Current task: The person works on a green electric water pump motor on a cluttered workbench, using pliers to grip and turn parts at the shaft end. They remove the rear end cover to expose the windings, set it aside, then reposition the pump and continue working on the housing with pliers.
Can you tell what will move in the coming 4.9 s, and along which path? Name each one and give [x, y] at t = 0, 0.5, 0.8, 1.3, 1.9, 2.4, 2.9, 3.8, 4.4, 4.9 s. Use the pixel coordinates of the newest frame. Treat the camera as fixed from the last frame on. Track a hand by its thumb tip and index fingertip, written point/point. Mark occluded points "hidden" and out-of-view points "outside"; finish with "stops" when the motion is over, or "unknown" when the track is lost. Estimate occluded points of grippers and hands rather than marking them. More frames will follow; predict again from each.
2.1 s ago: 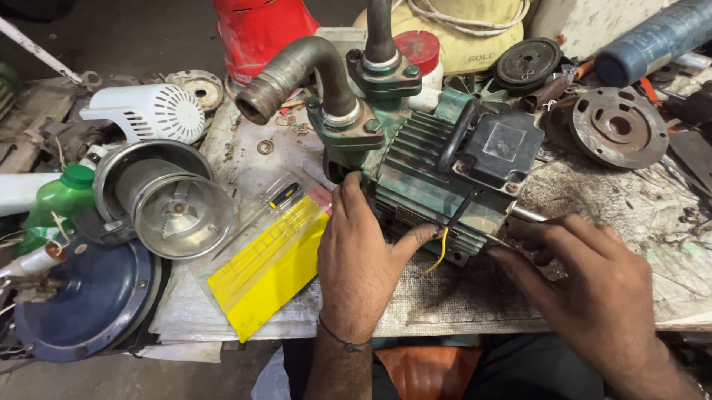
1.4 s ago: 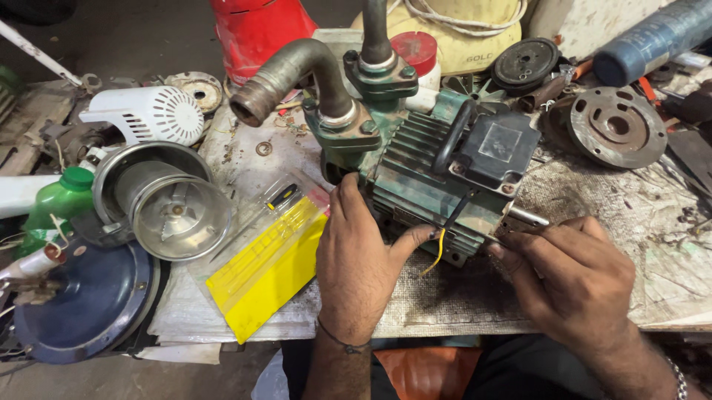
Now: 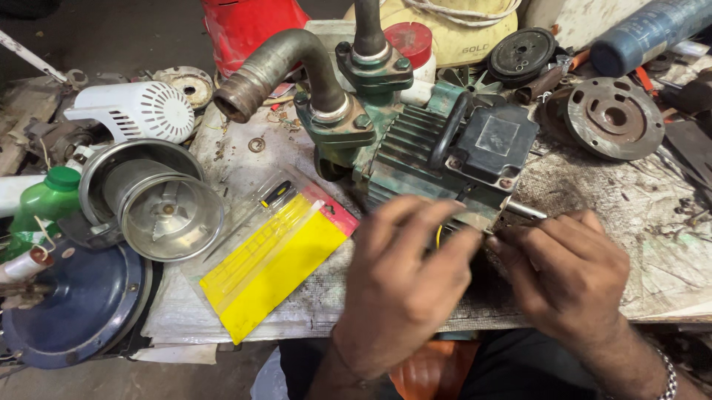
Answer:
pliers with red and yellow handles: hidden outside outside outside outside [674, 197] [647, 208] [515, 263] [460, 262] [484, 290]
long thin metal bolt: [481, 230] [486, 233] [490, 235] [496, 238] [496, 238] [496, 238] hidden hidden hidden hidden
left hand: [460, 261]/[468, 227] [481, 254]/[496, 236] [488, 254]/[498, 236] [483, 251]/[490, 220] [493, 254]/[495, 218] [512, 268]/[512, 190] [492, 282]/[483, 160] [504, 263]/[487, 159] [481, 239]/[471, 162] [477, 229]/[471, 160]
right hand: [494, 243]/[510, 240] [643, 202]/[645, 184] [695, 163]/[702, 147] [679, 218]/[679, 204] [675, 221]/[678, 204] [683, 230]/[689, 207] unknown

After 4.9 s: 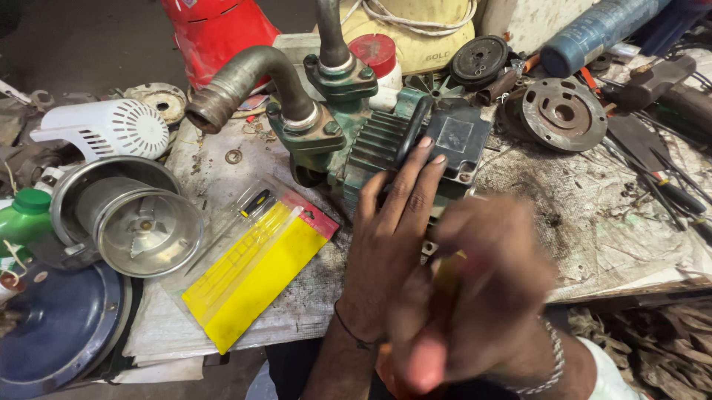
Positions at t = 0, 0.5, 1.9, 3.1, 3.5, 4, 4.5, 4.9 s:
pliers with red and yellow handles: [447, 272] [440, 264] [433, 270] [609, 242] [613, 202] [571, 200] [579, 196] [579, 196]
left hand: [448, 223]/[438, 159] [439, 219]/[439, 158] [427, 226]/[431, 162] [452, 244]/[461, 234] [461, 245]/[466, 237] [460, 244]/[468, 233] [455, 251]/[462, 234] [462, 243]/[463, 235]
right hand: [409, 308]/[458, 237] [356, 371]/[356, 353] [326, 352]/[316, 355] [633, 241]/[651, 209] [657, 202]/[656, 194] [611, 215]/[616, 210] [475, 232]/[470, 207] [466, 229]/[462, 210]

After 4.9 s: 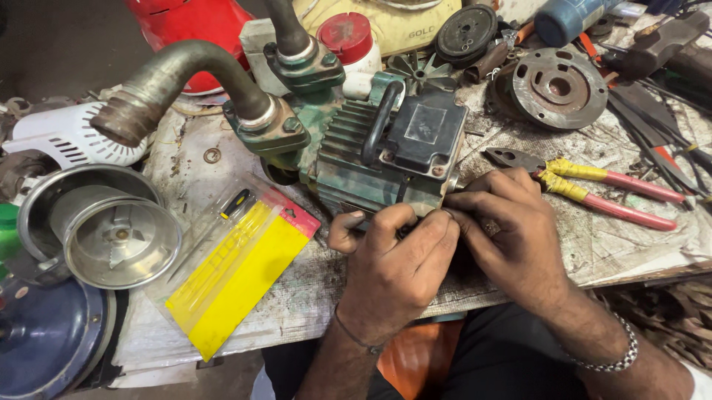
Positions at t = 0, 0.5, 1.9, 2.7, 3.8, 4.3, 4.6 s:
pliers with red and yellow handles: [573, 180] [573, 180] [572, 176] [576, 231] [562, 242] [557, 243] [557, 248]
left hand: [449, 236]/[450, 227] [440, 254]/[423, 204] [333, 204]/[294, 171] [442, 240]/[434, 174] [450, 245]/[437, 185] [446, 245]/[439, 196] [445, 243]/[439, 195]
right hand: [456, 219]/[451, 199] [456, 250]/[461, 217] [600, 211]/[614, 183] [604, 275]/[602, 255] [588, 276]/[587, 261] [578, 279]/[578, 260] [578, 282]/[577, 262]

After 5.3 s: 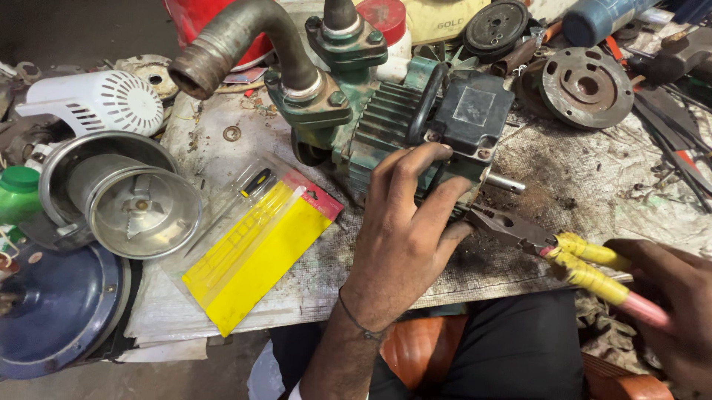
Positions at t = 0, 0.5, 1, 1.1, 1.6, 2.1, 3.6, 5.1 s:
pliers with red and yellow handles: [581, 260] [616, 262] [577, 257] [575, 258] [584, 248] [568, 236] [529, 229] [525, 234]
long thin metal bolt: [467, 209] [458, 207] [461, 212] [457, 212] [459, 210] [438, 203] [410, 182] [411, 183]
left hand: [470, 235]/[468, 184] [584, 260]/[602, 226] [623, 256]/[623, 226] [622, 271]/[625, 243] [614, 271]/[612, 267] [548, 212]/[539, 196] [500, 187]/[513, 183] [477, 212]/[517, 177]
right hand: [618, 300]/[604, 245] [647, 294]/[611, 290] [607, 316]/[657, 235] [611, 309]/[654, 234] [663, 297]/[622, 272] [606, 293]/[626, 200] [565, 280]/[566, 225] [544, 268]/[554, 226]

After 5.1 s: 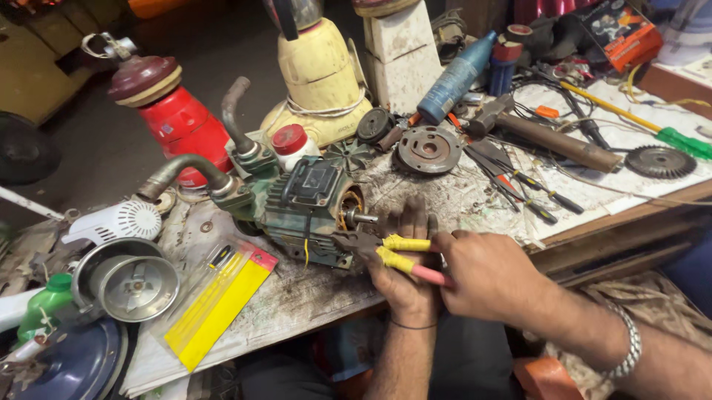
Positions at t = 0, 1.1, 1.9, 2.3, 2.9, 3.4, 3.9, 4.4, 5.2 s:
pliers with red and yellow handles: [400, 252] [405, 249] [411, 248] [408, 253] [410, 265] [466, 197] [397, 195] stops
long thin metal bolt: [329, 236] [328, 237] [333, 239] [338, 240] [341, 239] [357, 240] [365, 242] [372, 244] [350, 242]
left hand: [367, 244]/[392, 215] [384, 211]/[390, 219] [393, 218]/[402, 224] [399, 234]/[407, 218] [422, 291]/[410, 269] [348, 254]/[261, 219] [353, 249]/[271, 224] [341, 249]/[277, 224] [286, 235]/[273, 227]
right hand: [442, 280]/[445, 247] [445, 283]/[447, 241] [460, 281]/[446, 224] [460, 284]/[461, 273] [476, 291]/[449, 273] [500, 238]/[497, 215] [395, 256]/[394, 235] [395, 250]/[407, 249] [371, 254]/[384, 244]

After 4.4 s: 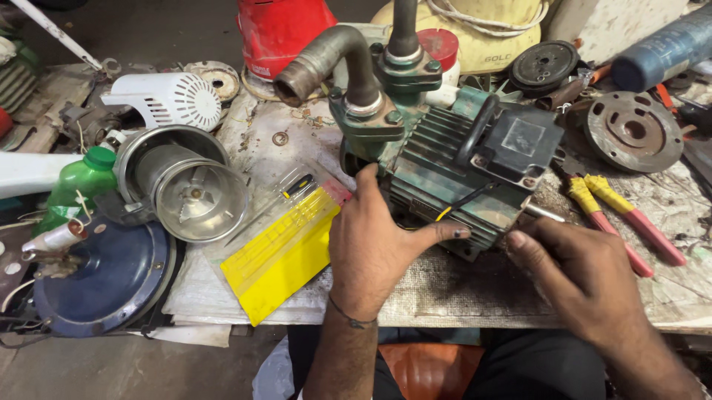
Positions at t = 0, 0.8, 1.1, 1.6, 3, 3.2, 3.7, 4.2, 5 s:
green electric water pump: [434, 144] [432, 141] [431, 141] [431, 140] [458, 140] [453, 140] [456, 143] [431, 142] [461, 140]
left hand: [466, 231]/[377, 166] [389, 185]/[369, 167] [391, 187]/[367, 167] [396, 186]/[365, 166] [510, 249]/[495, 202] [512, 250]/[495, 202] [525, 234]/[484, 167] [509, 177]/[454, 90] [491, 207]/[459, 109]
right hand: [517, 246]/[528, 249] [491, 244]/[511, 237] [501, 257]/[515, 234] [492, 244]/[510, 241] [544, 172]/[553, 160] [544, 168]/[552, 157] [541, 170]/[547, 160] [521, 153]/[529, 150] [569, 229]/[590, 212]

